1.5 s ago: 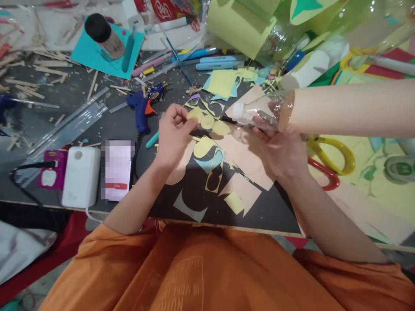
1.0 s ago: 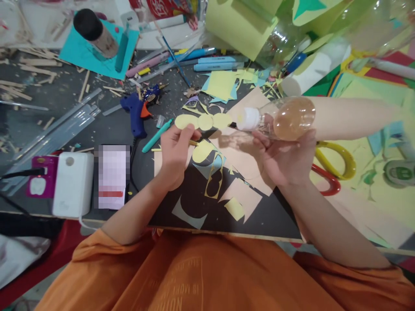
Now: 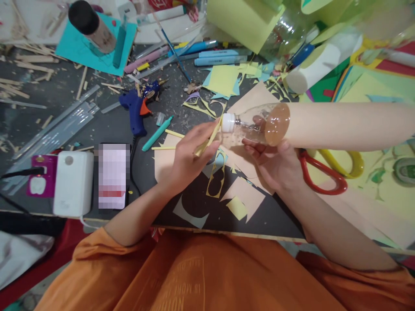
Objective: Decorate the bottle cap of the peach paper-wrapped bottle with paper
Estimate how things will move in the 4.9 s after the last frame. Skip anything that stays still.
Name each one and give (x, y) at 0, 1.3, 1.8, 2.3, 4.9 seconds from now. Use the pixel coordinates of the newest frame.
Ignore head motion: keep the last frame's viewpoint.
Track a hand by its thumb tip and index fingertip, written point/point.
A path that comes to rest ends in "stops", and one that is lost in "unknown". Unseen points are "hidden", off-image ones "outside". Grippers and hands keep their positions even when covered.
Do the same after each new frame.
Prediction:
peach paper-wrapped plastic bottle: (321, 124) (307, 126) (306, 125) (307, 126) (300, 159)
yellow paper propeller cutout: (217, 128) (206, 132) hidden hidden (203, 128)
left hand: (217, 145)/(226, 131) (216, 136)/(203, 135) unknown
right hand: (280, 140)/(262, 125) (278, 148)/(258, 132) (280, 143)/(281, 133) (278, 142)/(277, 132) (256, 140)/(247, 133)

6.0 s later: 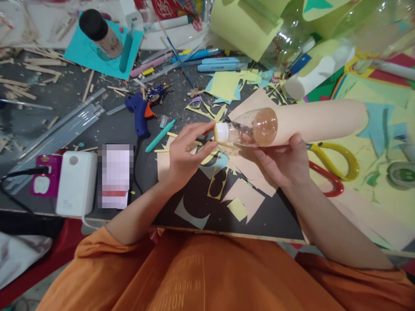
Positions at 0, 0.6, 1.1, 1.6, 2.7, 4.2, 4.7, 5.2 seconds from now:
peach paper-wrapped plastic bottle: (295, 124) (299, 123) (308, 121) (307, 121) (291, 121) (223, 105) (212, 103) (215, 98)
yellow paper propeller cutout: (215, 131) (215, 130) (219, 120) (219, 121) (218, 137) (229, 176) (229, 166) (227, 170)
left hand: (217, 142)/(217, 124) (217, 141)/(217, 123) (222, 156)/(226, 121) (212, 149)/(226, 120) (220, 146)/(220, 125) (228, 148)/(217, 120) (217, 134)/(210, 116) (222, 138)/(211, 120)
right hand: (294, 133)/(268, 128) (288, 134)/(273, 123) (290, 133)/(287, 110) (290, 132)/(284, 117) (290, 129)/(261, 126) (237, 157)/(239, 132) (228, 166)/(234, 158) (225, 173)/(230, 163)

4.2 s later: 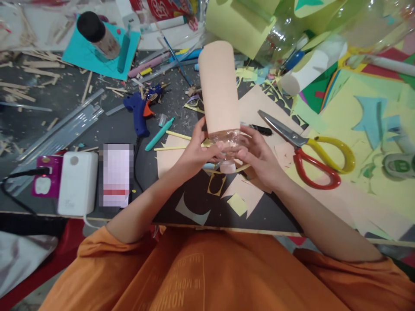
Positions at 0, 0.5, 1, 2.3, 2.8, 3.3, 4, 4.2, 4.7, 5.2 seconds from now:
peach paper-wrapped plastic bottle: (220, 102) (209, 100) (212, 96) (225, 110) (215, 109) (215, 110) (217, 110) (216, 111) (197, 101) (219, 120)
yellow paper propeller cutout: (228, 171) (227, 162) (225, 165) (223, 181) (221, 177) (220, 174) (220, 175) (218, 175) (213, 172) (224, 184)
black pen: (254, 128) (254, 128) (254, 128) (254, 128) (254, 128) (254, 128) (254, 128) (254, 128) (242, 126) (262, 124)
left hand: (226, 144)/(214, 117) (215, 131)/(207, 113) (220, 134)/(209, 118) (214, 125)/(217, 124) (214, 125)/(204, 109) (212, 124)/(205, 110) (214, 127)/(207, 113) (212, 126)/(208, 115) (187, 116)/(193, 107) (215, 130)/(200, 112)
right hand: (235, 153)/(236, 129) (226, 162)/(233, 154) (224, 168)/(228, 159) (222, 166)/(229, 139) (232, 167)/(229, 138) (225, 176)/(223, 174) (219, 177)/(225, 176) (222, 177)/(224, 176) (240, 146)/(238, 139) (237, 156)/(231, 133)

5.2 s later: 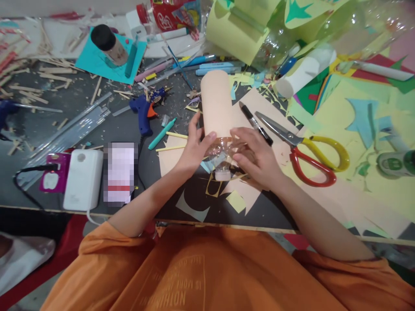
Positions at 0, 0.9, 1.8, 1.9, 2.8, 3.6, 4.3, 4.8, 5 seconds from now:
peach paper-wrapped plastic bottle: (218, 119) (221, 114) (217, 115) (216, 115) (218, 115) (217, 115) (214, 84) (212, 80) (213, 80)
yellow paper propeller cutout: (222, 181) (221, 172) (217, 172) (217, 172) (218, 172) (218, 171) (212, 141) (195, 136) (195, 136)
peach paper sheet: (255, 131) (255, 131) (255, 131) (255, 131) (255, 131) (255, 131) (255, 131) (265, 128) (262, 128)
left hand: (214, 128)/(200, 113) (218, 136)/(213, 115) (214, 134)/(206, 112) (215, 134)/(207, 110) (142, 98)/(146, 73) (215, 171)/(210, 169) (207, 141)/(202, 145) (184, 132)/(185, 128) (208, 154)/(218, 136)
right hand: (235, 153)/(229, 132) (228, 157)/(229, 125) (236, 153)/(229, 129) (235, 152)/(226, 131) (248, 146)/(237, 137) (223, 173)/(224, 171) (236, 169)/(237, 152) (275, 144)/(276, 152) (271, 151)/(273, 158)

